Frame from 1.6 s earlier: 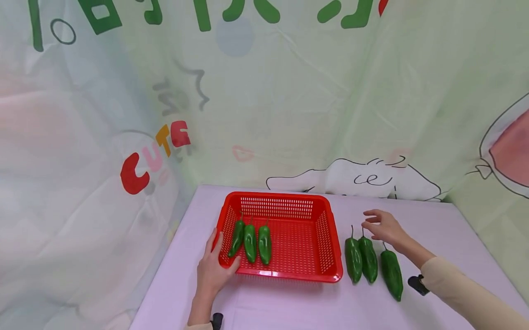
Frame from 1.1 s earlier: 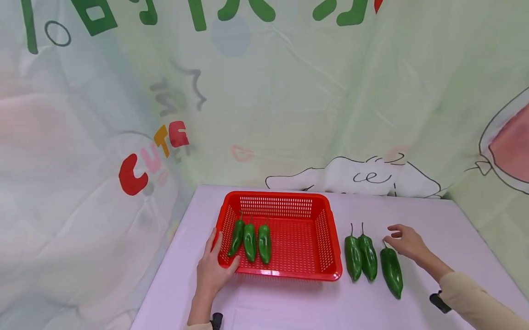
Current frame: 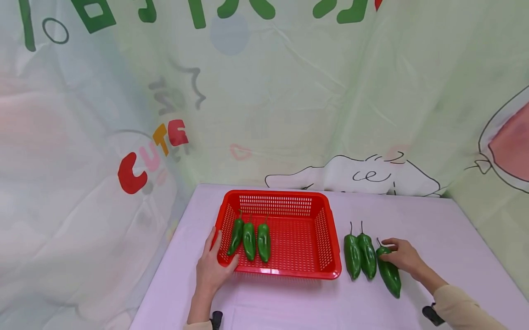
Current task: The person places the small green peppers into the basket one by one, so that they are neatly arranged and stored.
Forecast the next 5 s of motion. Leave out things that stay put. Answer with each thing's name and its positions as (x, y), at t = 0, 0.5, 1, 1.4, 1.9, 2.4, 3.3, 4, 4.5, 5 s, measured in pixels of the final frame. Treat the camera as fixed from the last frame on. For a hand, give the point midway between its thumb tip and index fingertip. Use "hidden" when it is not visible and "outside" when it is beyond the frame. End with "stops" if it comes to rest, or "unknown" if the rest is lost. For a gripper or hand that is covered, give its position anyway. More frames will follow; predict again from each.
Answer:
green pepper: (389, 270) (388, 262) (378, 250) (361, 233) (324, 220) (295, 219) (271, 235) (273, 244) stops
right hand: (393, 249) (394, 241) (387, 229) (370, 213) (333, 199) (305, 201) (282, 218) (283, 227) (289, 224) (301, 214)

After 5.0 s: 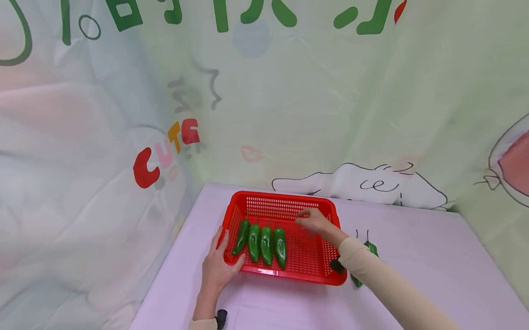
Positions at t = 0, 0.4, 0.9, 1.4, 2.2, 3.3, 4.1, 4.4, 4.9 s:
green pepper: (372, 255) (372, 255) (372, 255) (372, 255) (377, 267) (369, 242) (320, 226) (306, 228) (295, 236)
right hand: (309, 219) (322, 213) (351, 213) (380, 225) (378, 245) (379, 223) (330, 206) (315, 209) (304, 217)

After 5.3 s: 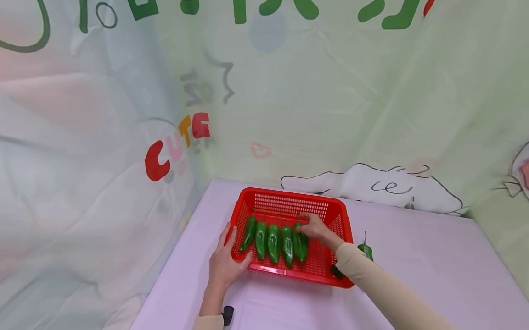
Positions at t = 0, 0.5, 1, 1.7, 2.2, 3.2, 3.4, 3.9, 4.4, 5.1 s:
green pepper: (366, 257) (366, 257) (366, 257) (366, 257) (366, 257) (366, 257) (375, 271) (378, 271) (382, 252) (350, 225)
right hand: (309, 224) (309, 228) (314, 223) (337, 211) (365, 211) (380, 248) (379, 251) (380, 251) (387, 235) (354, 207)

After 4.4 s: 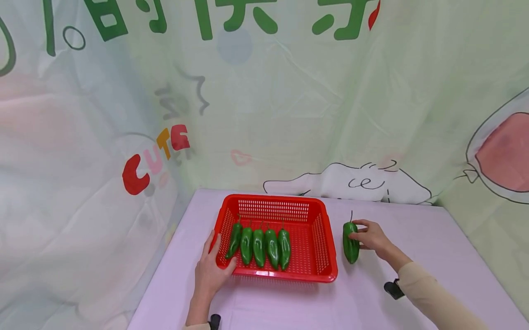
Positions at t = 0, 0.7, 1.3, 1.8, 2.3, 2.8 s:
green pepper: (350, 242) (318, 219) (286, 222) (285, 232) (287, 236) hidden
right hand: (364, 228) (331, 204) (301, 209) (302, 218) (302, 223) unknown

